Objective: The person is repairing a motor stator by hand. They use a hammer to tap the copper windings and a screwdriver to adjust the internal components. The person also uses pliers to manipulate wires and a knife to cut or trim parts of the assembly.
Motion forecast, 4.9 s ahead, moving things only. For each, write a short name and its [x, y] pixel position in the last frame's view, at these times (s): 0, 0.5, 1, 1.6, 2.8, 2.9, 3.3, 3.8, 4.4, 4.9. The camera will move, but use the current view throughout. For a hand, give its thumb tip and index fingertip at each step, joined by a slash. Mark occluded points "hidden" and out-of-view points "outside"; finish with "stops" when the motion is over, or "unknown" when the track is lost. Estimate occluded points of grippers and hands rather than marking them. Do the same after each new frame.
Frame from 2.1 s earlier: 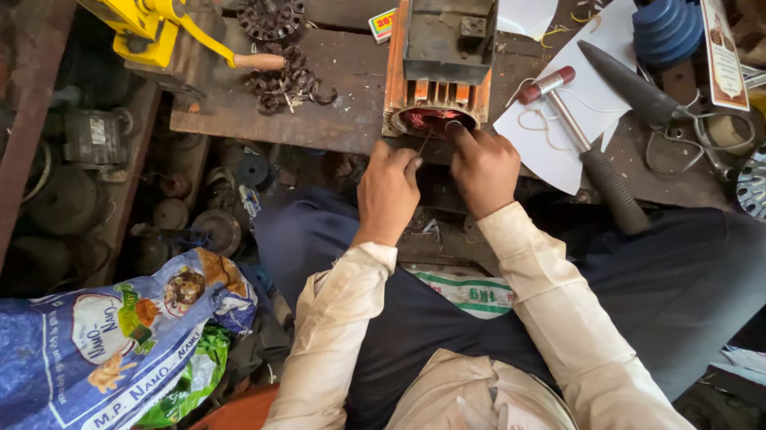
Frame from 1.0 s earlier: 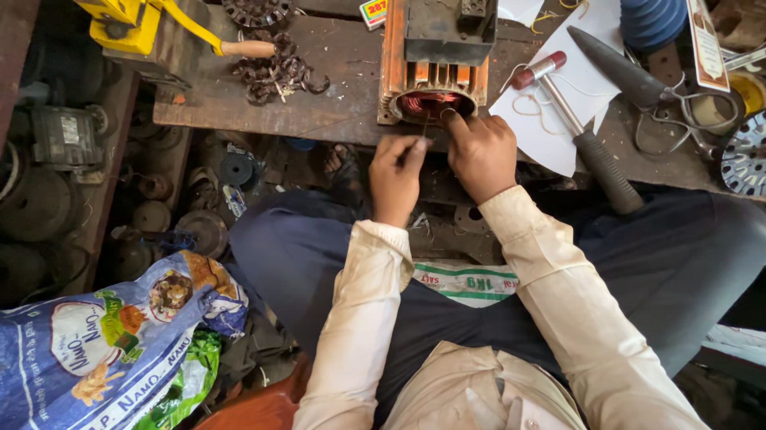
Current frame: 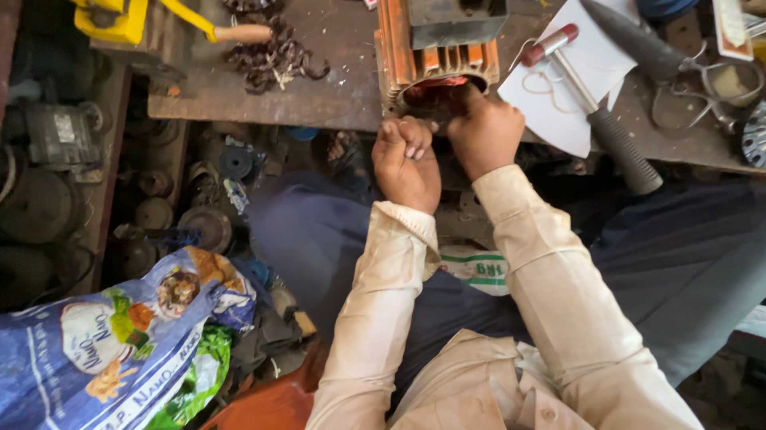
orange motor stator with copper windings: [438, 48] [430, 40] [430, 40] [433, 7] outside outside outside outside stops
red-headed hammer with black grip: [594, 110] [594, 110] [594, 110] [594, 110] [535, 74] [547, 68] [507, 55] [490, 88] [493, 79] [528, 5]
white binding string: [431, 118] [460, 128] [439, 111] [434, 70] [434, 28] [433, 31] [433, 43] [435, 43] [439, 47] [434, 49]
left hand: [384, 123]/[404, 143] [432, 123]/[427, 112] [434, 126]/[436, 120] [425, 76]/[411, 69] [444, 28]/[395, 15] [442, 34]/[396, 20] [443, 34]/[401, 20] [447, 42]/[401, 26] [446, 53]/[405, 35] [442, 56]/[398, 37]
right hand: [463, 108]/[462, 102] [469, 181]/[466, 178] [484, 218]/[497, 198] [452, 10]/outside [536, 58]/outside [521, 50]/outside [539, 36]/outside [497, 65]/[508, 12] [480, 77]/[497, 18] [525, 21]/outside

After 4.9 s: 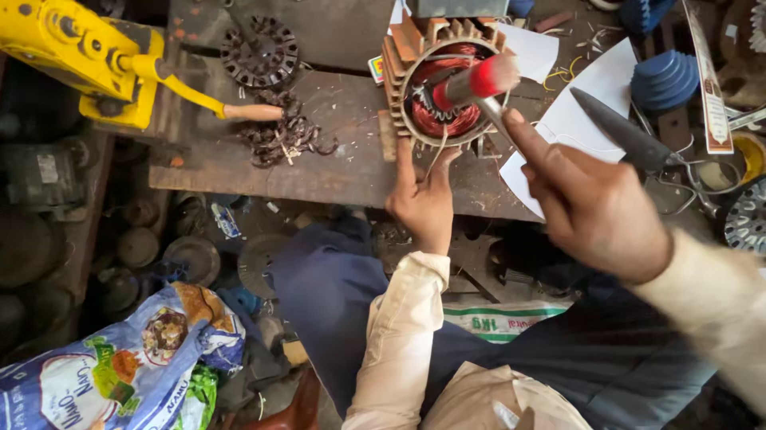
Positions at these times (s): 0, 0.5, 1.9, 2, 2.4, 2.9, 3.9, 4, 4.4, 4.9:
orange motor stator with copper windings: [448, 74] [453, 73] [446, 70] [446, 67] [450, 66] [447, 69] [457, 126] [460, 133] [456, 160] [456, 160]
red-headed hammer with black grip: [534, 153] [533, 124] [479, 193] [480, 194] [527, 178] [533, 177] [584, 197] stops
white binding string: [439, 148] [441, 151] [436, 155] [435, 152] [439, 151] [437, 150] [435, 198] [437, 203] [438, 216] [455, 213]
left hand: [446, 154]/[405, 135] [448, 150]/[409, 131] [445, 153]/[406, 137] [446, 152]/[405, 136] [446, 153]/[406, 136] [445, 153]/[404, 135] [447, 198]/[406, 176] [443, 210]/[409, 187] [440, 243]/[443, 234] [453, 257]/[449, 253]
right hand: [531, 175]/[513, 113] [553, 154]/[503, 99] [479, 189]/[487, 136] [480, 190]/[493, 138] [517, 190]/[505, 131] [529, 189]/[508, 137] [485, 162]/[539, 92] [481, 171]/[536, 116] [479, 236]/[494, 224] [468, 233]/[463, 233]

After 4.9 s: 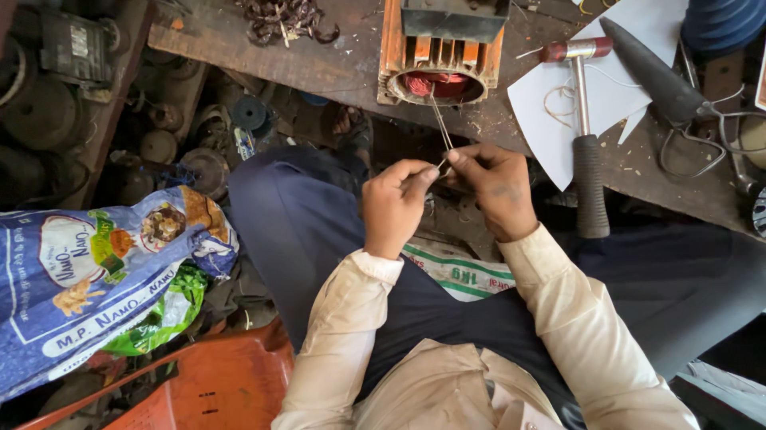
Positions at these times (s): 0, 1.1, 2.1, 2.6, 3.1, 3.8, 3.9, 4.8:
orange motor stator with copper windings: [443, 45] [443, 45] [445, 67] [433, 37] [419, 30] [431, 33] stops
white binding string: [443, 129] [435, 120] [424, 126] [442, 110] [443, 97] [455, 113] [443, 117] [433, 122]
left hand: [432, 170]/[429, 168] [434, 135]/[423, 123] [376, 123]/[396, 141] [411, 108]/[430, 77] [408, 99]/[425, 81] [441, 164]/[467, 144] [453, 169]/[471, 151] [444, 129]/[449, 132]
right hand: [454, 155]/[451, 158] [456, 128]/[451, 102] [452, 122]/[453, 91] [456, 128]/[462, 119] [467, 117]/[473, 115] [455, 136]/[484, 108] [447, 142]/[455, 111] [459, 122]/[457, 123]

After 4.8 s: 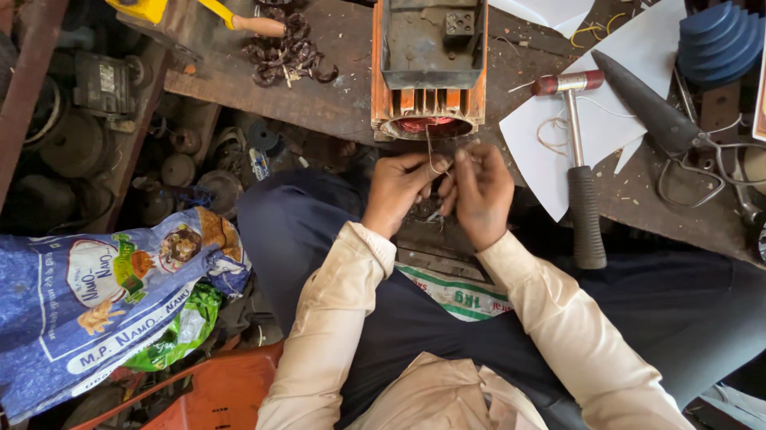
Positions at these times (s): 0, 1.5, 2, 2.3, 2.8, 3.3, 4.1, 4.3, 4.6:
orange motor stator with copper windings: [430, 66] [428, 41] outside outside [434, 23] [421, 58] [419, 84] stops
large metal scissors: [682, 135] [682, 135] [682, 135] [682, 135] [682, 135] [682, 135] [682, 135] [682, 135] [672, 148]
white binding string: [431, 155] [420, 91] [425, 27] [429, 40] [426, 66] [427, 144] [412, 205] [417, 142] [410, 140]
left hand: [441, 162]/[447, 164] [411, 38]/[403, 46] outside [431, 21]/outside [404, 44]/[401, 47] [406, 116]/[405, 119] [418, 153]/[411, 146] [416, 156]/[409, 155] [404, 156]/[397, 163]
right hand: [456, 157]/[454, 157] [440, 156]/[434, 108] [444, 111]/[434, 51] [438, 113]/[437, 58] [442, 141]/[437, 91] [441, 178]/[433, 165] [457, 284]/[452, 269] [683, 215]/[686, 190] [712, 190]/[719, 171]

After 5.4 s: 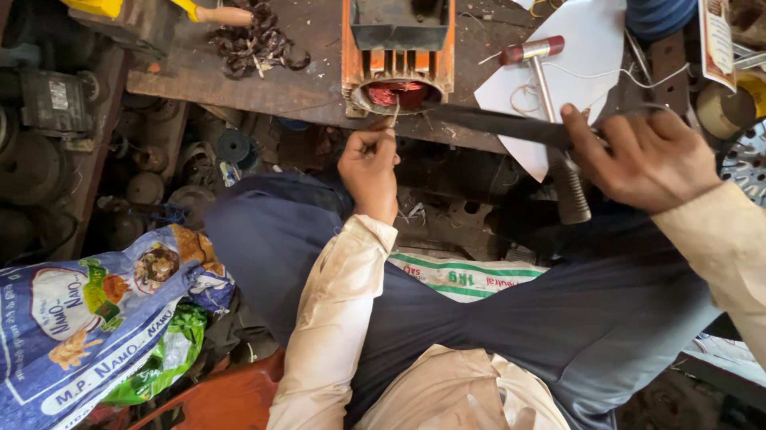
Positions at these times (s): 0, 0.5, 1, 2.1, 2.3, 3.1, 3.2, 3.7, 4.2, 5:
orange motor stator with copper windings: [399, 50] [399, 50] [399, 50] [399, 50] [399, 50] [400, 44] [404, 42] [406, 23] [409, 31] [409, 31]
large metal scissors: [572, 139] [534, 123] [510, 118] [502, 129] [494, 124] [634, 77] [638, 72] [617, 80] [597, 74] [602, 80]
white binding string: [395, 115] [396, 124] [393, 123] [393, 126] [409, 150] [399, 92] [400, 97] hidden hidden hidden
left hand: [390, 133]/[387, 138] [396, 135]/[393, 144] [391, 134]/[387, 142] [387, 137]/[381, 148] [404, 149]/[394, 154] [402, 115]/[396, 90] [400, 106]/[396, 89] [385, 109]/[395, 91] [405, 109]/[401, 95] [425, 117]/[414, 96]
right hand: [594, 145]/[574, 108] [563, 110]/[523, 87] [532, 109]/[501, 88] [520, 118]/[494, 92] [519, 112]/[487, 92] [628, 108]/[671, 61] [634, 104]/[671, 63] [617, 107]/[647, 68] [606, 103]/[635, 72] [566, 131]/[585, 104]

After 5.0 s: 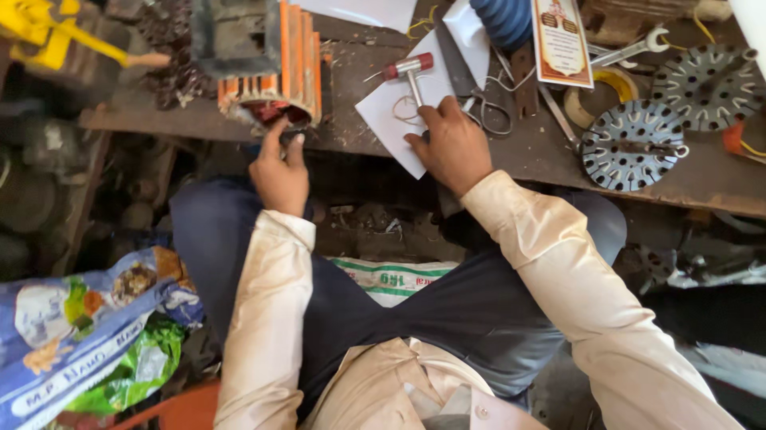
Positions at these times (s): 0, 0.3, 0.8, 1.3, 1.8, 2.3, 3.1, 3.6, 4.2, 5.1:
white binding string: hidden [322, 183] [187, 146] hidden hidden hidden hidden hidden hidden hidden
length of white string: [406, 110] [407, 124] [347, 186] [438, 142] [551, 51] [502, 40] [460, 48] [460, 57] [465, 47] [359, 125]
left hand: [299, 137]/[286, 121] [320, 189]/[320, 173] [162, 153]/[171, 141] [282, 147]/[265, 138] [267, 165]/[253, 154] [320, 142]/[282, 119] [327, 129]/[288, 116] [322, 134]/[291, 116] [288, 211]/[272, 194] [274, 146]/[258, 137]
right hand: [410, 138]/[421, 115] [398, 147]/[401, 129] [400, 187]/[386, 199] [419, 146]/[407, 143] [506, 65]/[500, 59] [464, 40]/[455, 36] [443, 40]/[432, 34] [444, 57]/[431, 50] [441, 61]/[429, 50] [342, 132]/[339, 116]

